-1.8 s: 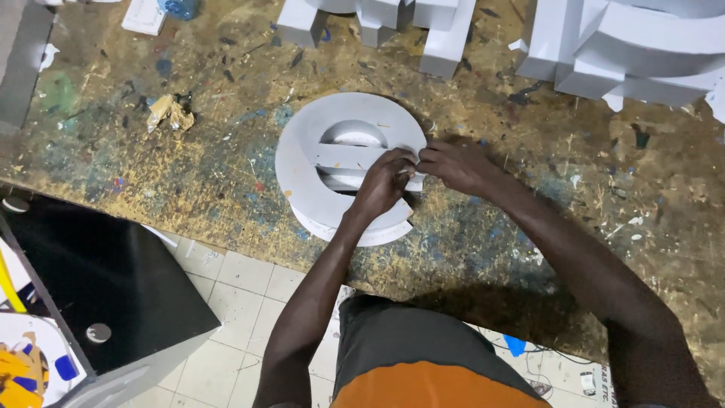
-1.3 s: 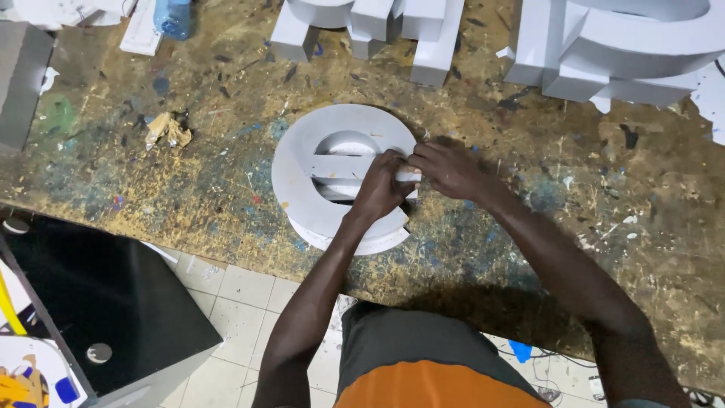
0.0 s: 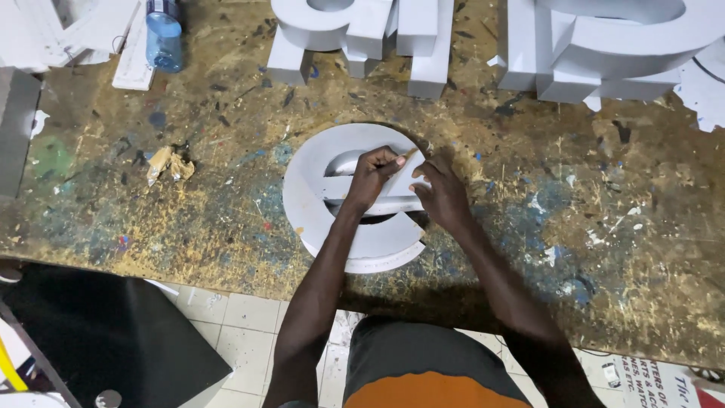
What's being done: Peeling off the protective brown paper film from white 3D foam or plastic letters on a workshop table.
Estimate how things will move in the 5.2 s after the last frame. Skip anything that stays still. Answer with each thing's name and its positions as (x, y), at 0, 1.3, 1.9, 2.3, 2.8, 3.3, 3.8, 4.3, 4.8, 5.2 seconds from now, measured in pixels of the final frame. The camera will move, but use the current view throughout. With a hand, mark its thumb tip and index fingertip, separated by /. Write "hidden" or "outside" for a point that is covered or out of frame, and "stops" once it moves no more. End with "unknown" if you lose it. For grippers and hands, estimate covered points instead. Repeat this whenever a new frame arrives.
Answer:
long brown paper film strip: (404, 158) (380, 147) (333, 153) (227, 169) (99, 168) (283, 134) (287, 156) (282, 160) (292, 142) (267, 116)
short curled brown paper film: hidden hidden hidden (343, 129) (343, 129) (343, 128) (328, 138) (291, 147) (319, 97) (333, 138)
left hand: (407, 159)/(401, 167) (374, 141)/(373, 147) (312, 157)/(314, 159) (179, 178)/(183, 178) (55, 171)/(61, 168) (284, 158)/(273, 148) (318, 188)/(283, 150) (318, 186)/(278, 149) (295, 170)/(266, 152) (260, 138)/(256, 133)
right hand: (413, 186)/(415, 175) (384, 183)/(398, 151) (386, 182)/(373, 150) (386, 175)/(379, 150) (385, 174)/(372, 148) (333, 144)/(347, 129) (331, 139)/(329, 141) (274, 159)/(273, 158) (307, 106)/(311, 104) (333, 136)/(333, 120)

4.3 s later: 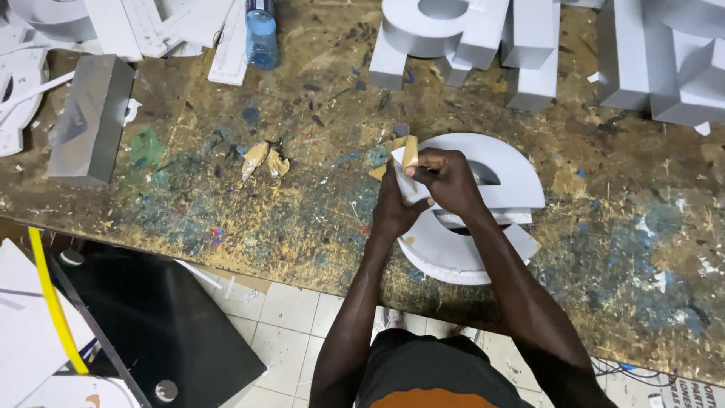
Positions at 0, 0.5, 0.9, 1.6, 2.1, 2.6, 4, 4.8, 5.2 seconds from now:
long brown paper film strip: (386, 168) (399, 150) (382, 123) (410, 205) (303, 158) stops
short curled brown paper film: (410, 156) (459, 109) (450, 150) (419, 176) (311, 148) stops
left hand: (436, 197)/(390, 157) (414, 180)/(380, 159) (386, 146)/(382, 140) (380, 219)/(382, 215) (387, 235)/(379, 226) (411, 230)/(390, 213) stops
right hand: (407, 168)/(405, 167) (469, 119)/(467, 117) (470, 149)/(468, 133) (408, 170)/(415, 163) (356, 152)/(342, 130) (399, 214)/(393, 209) (401, 211)/(395, 211) stops

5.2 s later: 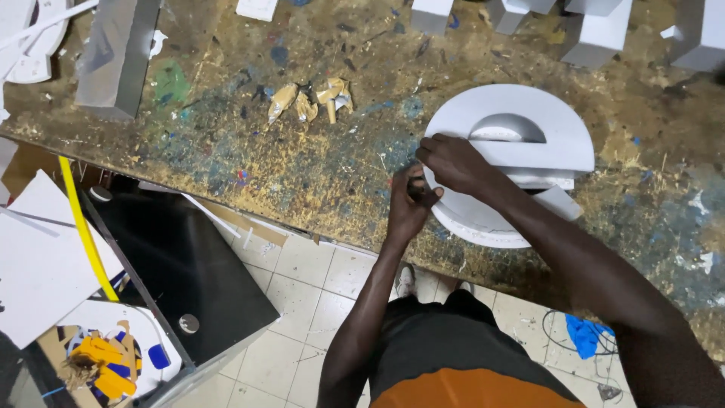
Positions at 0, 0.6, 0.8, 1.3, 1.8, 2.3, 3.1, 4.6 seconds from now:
wide curved brown paper film: (485, 212) (481, 214) (464, 189) (476, 190) (510, 193) (513, 205) (518, 219) (525, 217)
left hand: (442, 186)/(419, 165) (440, 171)/(435, 165) (435, 165)/(437, 167) (443, 171)/(447, 172) (463, 179)/(471, 178) (456, 167)/(455, 165) (469, 169)/(465, 171) (438, 185)/(434, 182)
right hand: (435, 163)/(425, 158) (437, 169)/(437, 172) (446, 199)/(449, 192) (459, 196)/(461, 194) (466, 193)/(466, 178) (485, 198)/(484, 202) (480, 179)/(476, 162) (466, 201)/(459, 198)

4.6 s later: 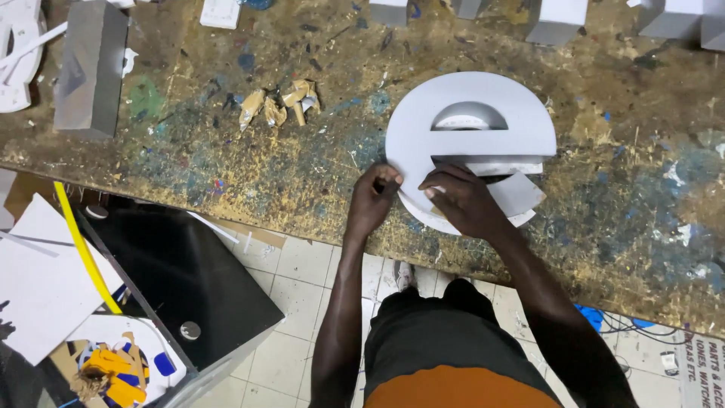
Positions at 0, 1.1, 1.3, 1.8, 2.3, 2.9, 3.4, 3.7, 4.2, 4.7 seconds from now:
wide curved brown paper film: (455, 207) (483, 203) (479, 205) (474, 212) (471, 213) (472, 214) (474, 210) (475, 214) (475, 213) (454, 211)
right hand: (427, 192)/(421, 190) (415, 199)/(414, 198) (410, 203)/(413, 200) (409, 206)/(412, 199) (407, 204)/(411, 199) (411, 208)/(413, 203) (418, 212)/(417, 208) (405, 201)/(406, 196) (409, 197)/(409, 199) (472, 193)/(445, 184)

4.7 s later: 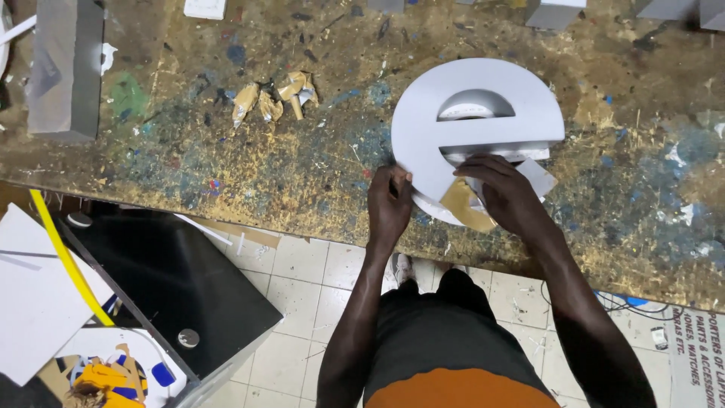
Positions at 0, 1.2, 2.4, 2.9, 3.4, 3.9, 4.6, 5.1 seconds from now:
wide curved brown paper film: (467, 203) (502, 190) (701, 152) (556, 176) (497, 176) (421, 186) (295, 100) (275, 116)
left hand: (409, 174)/(405, 177) (473, 176)/(467, 168) (497, 181)/(500, 175) (584, 143)/(589, 131) (476, 149)/(503, 155) (398, 161)/(437, 130) (287, 166)/(283, 158) (392, 155)/(383, 142)
right hand: (484, 183)/(458, 175) (493, 174)/(492, 172) outside (585, 160)/(570, 153) (547, 195)/(539, 178) (429, 192)/(420, 174) (294, 128)/(282, 90) (475, 139)/(470, 120)

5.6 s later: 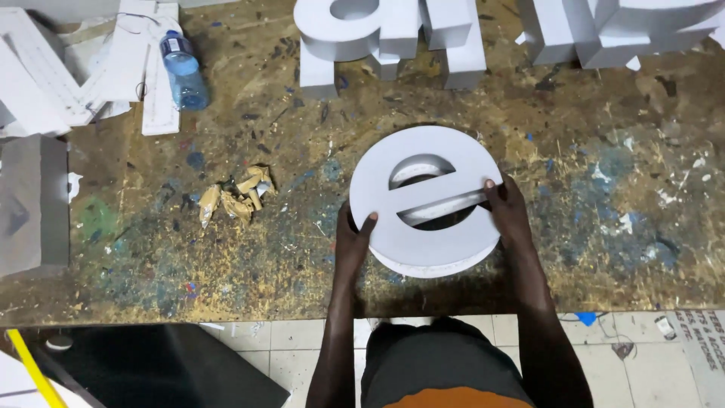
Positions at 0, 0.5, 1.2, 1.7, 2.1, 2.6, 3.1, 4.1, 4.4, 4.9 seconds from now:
white 3D letter e shell: (425, 195) (421, 190) (376, 181) (387, 199) (387, 214) (387, 213) (391, 209) (392, 206) (384, 204) (383, 205)
flat white letter e backing: (428, 213) (426, 210) (383, 197) (389, 208) (392, 219) (392, 219) (397, 210) (389, 198) (385, 199) (383, 203)
left hand: (376, 207)/(350, 193) (366, 205)/(346, 191) (343, 197)/(309, 166) (317, 218)/(294, 211) (281, 218)/(279, 213) (373, 147)/(401, 136) (350, 151)/(356, 150) (329, 183)/(327, 180) (303, 170)/(314, 163) (326, 179)/(314, 167)
right hand: (490, 175)/(493, 167) (531, 167)/(496, 147) (323, 244)/(306, 193) (354, 209)/(337, 186) (359, 224)/(343, 212) (377, 233)/(369, 205) (386, 216)/(374, 200) (373, 205)/(367, 187) (370, 207)/(363, 192) (360, 215)/(359, 200)

